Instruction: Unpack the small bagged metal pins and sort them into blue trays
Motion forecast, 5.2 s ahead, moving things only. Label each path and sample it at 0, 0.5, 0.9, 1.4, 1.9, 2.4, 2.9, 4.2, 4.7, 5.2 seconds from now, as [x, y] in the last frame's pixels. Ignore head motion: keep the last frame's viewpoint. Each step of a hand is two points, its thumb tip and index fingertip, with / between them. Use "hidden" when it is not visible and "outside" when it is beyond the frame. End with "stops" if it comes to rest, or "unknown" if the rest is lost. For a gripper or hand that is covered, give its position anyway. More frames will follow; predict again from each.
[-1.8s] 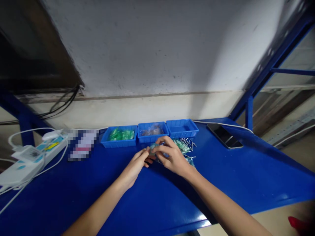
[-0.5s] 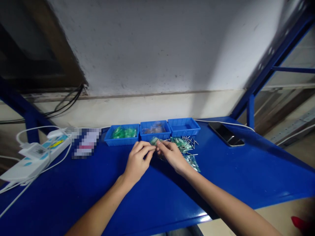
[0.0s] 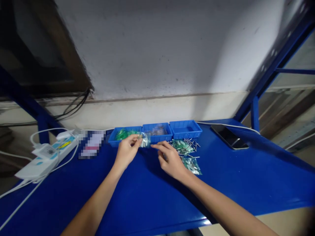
small green bag of parts: [144, 140] [135, 132] hidden hidden hidden hidden hidden hidden hidden hidden
small green bag of parts: [179, 146] [179, 146] [176, 144] [158, 148] [164, 143] [153, 146] [155, 148] [137, 133] hidden hidden
small green bag of parts: [186, 148] [186, 148] [186, 148] [186, 148] [186, 148] [186, 148] [186, 148] [186, 148] [162, 163] [159, 150]
left hand: [142, 138]/[141, 136] [138, 134]/[137, 133] [147, 141]/[146, 134] [151, 142]/[153, 146] [159, 152]/[161, 148] [149, 144]/[147, 136] [149, 142]/[152, 142] [138, 135]/[136, 127] [160, 152]/[159, 152] [152, 147]/[154, 148]
right hand: [161, 154]/[149, 145] [182, 135]/[179, 133] [175, 148]/[176, 143] [163, 149]/[155, 143] [162, 140]/[159, 145] [157, 149]/[153, 146] [158, 150]/[151, 144] [177, 137]/[174, 138] [159, 149]/[156, 147] [164, 142]/[158, 143]

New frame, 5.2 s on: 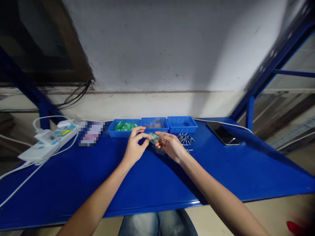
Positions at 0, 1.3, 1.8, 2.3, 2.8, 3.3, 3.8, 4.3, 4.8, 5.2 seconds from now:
small green bag of parts: [154, 138] [148, 143] [154, 142] [154, 134] [149, 137] [131, 118] [134, 124] hidden hidden hidden
small green bag of parts: [187, 156] [187, 156] [187, 156] [187, 156] [187, 156] [187, 156] [187, 156] [178, 153] [149, 133] [152, 133]
left hand: [149, 139]/[151, 140] [142, 139]/[143, 140] [146, 141]/[149, 143] [148, 138]/[151, 137] [146, 134]/[149, 138] [134, 120]/[133, 119] [136, 126]/[135, 123] [150, 141]/[151, 141] [146, 137]/[148, 135] [151, 140]/[155, 140]
right hand: [160, 134]/[154, 135] [158, 144]/[153, 147] [157, 141]/[157, 139] [159, 138]/[156, 141] [155, 143]/[148, 140] [159, 138]/[156, 136] [171, 142]/[168, 137] [179, 150]/[174, 142] [150, 146]/[147, 144] [157, 136]/[154, 138]

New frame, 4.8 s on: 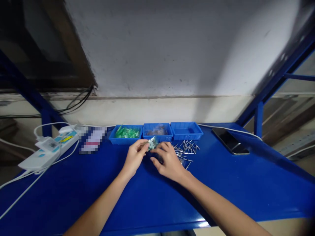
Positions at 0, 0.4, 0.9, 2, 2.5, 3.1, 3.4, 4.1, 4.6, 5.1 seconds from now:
small green bag of parts: [153, 143] [155, 143] [155, 143] [135, 127] [136, 133] hidden hidden hidden hidden hidden
small clear bag of metal parts: [164, 158] [164, 158] [164, 158] [164, 158] [164, 158] [164, 158] [162, 158] [157, 147] [158, 144] [156, 133]
left hand: [149, 145]/[150, 143] [153, 150]/[158, 150] [151, 149]/[155, 145] [136, 129]/[134, 129] [138, 135]/[136, 132] [149, 133]/[146, 129] [160, 154]/[157, 153] [155, 148]/[158, 150] [156, 149]/[159, 148] [157, 157]/[158, 155]
right hand: [153, 156]/[150, 154] [160, 145]/[157, 147] [159, 148]/[155, 148] [164, 147]/[160, 145] [165, 144]/[162, 144] [176, 138]/[171, 136] [174, 142]/[168, 141] [163, 146]/[160, 147] [162, 142]/[159, 149] [164, 132]/[163, 125]

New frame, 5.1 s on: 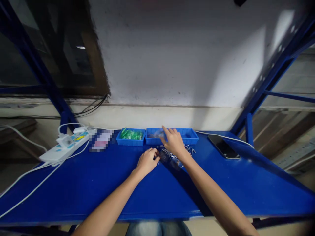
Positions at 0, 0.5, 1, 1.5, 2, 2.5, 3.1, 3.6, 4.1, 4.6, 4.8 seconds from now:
small clear bag of metal parts: [160, 157] [158, 152] [156, 145] [175, 123] hidden hidden hidden hidden hidden hidden hidden
small clear bag of metal parts: hidden hidden hidden [163, 159] [163, 159] [160, 160] [158, 149] [156, 148] [162, 142] [191, 115] [167, 125]
left hand: [158, 157]/[158, 156] [156, 151]/[159, 150] [153, 144]/[153, 145] [161, 153]/[158, 148] [155, 153]/[154, 149] [155, 154]/[155, 150] [152, 148]/[156, 146] [151, 142]/[154, 144] [156, 149]/[159, 147] [159, 148]/[159, 147] [158, 149]/[159, 150]
right hand: [165, 134]/[164, 128] [159, 144]/[160, 148] [162, 150]/[158, 148] [176, 128]/[173, 125] [164, 144]/[162, 144] [161, 146]/[160, 149] [161, 141]/[160, 151] [161, 148]/[158, 148] [164, 139]/[163, 143] [191, 122]/[190, 118] [174, 132]/[171, 127]

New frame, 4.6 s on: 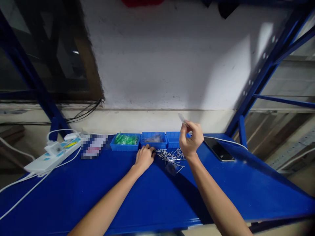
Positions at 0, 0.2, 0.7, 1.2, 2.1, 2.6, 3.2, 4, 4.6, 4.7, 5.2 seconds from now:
small clear bag of metal parts: [182, 119] [160, 130] hidden hidden hidden hidden hidden hidden hidden hidden hidden
thin metal pin: hidden hidden [158, 149] [157, 149] [194, 129] [191, 127] [158, 149] [159, 144] [175, 140] stops
right hand: [184, 125]/[182, 121] [168, 136]/[165, 131] [161, 144]/[161, 153] [161, 147]/[160, 150] [197, 135]/[196, 133] [192, 132]/[192, 130] [162, 146]/[163, 153] [165, 143]/[165, 148] [172, 141]/[173, 139] [166, 145]/[166, 148] [161, 148]/[161, 153]

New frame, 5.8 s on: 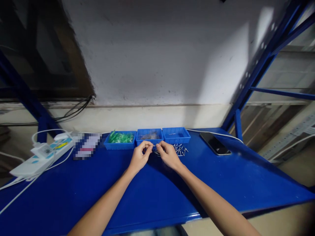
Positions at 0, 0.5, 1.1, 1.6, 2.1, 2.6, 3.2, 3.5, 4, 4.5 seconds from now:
thin metal pin: [154, 146] [174, 134] hidden hidden hidden hidden hidden hidden hidden hidden
thin metal pin: hidden hidden [154, 151] [155, 146] [158, 142] hidden hidden hidden hidden hidden
thin metal pin: hidden hidden hidden hidden hidden [154, 150] [154, 148] [157, 142] hidden hidden
left hand: [152, 146]/[152, 146] [152, 152]/[154, 153] [150, 150]/[151, 152] [153, 147]/[154, 149] [154, 148]/[155, 148] [150, 150]/[151, 150] [152, 147]/[153, 150] [153, 149]/[154, 147] [153, 155]/[154, 156] [153, 151]/[155, 151]
right hand: [157, 144]/[159, 151] [181, 132]/[182, 131] [160, 145]/[160, 148] [158, 146]/[159, 149] [162, 140]/[163, 145] [159, 147]/[158, 148] [156, 149]/[157, 153] [161, 142]/[162, 146] [161, 147]/[161, 147] [157, 150]/[159, 156]

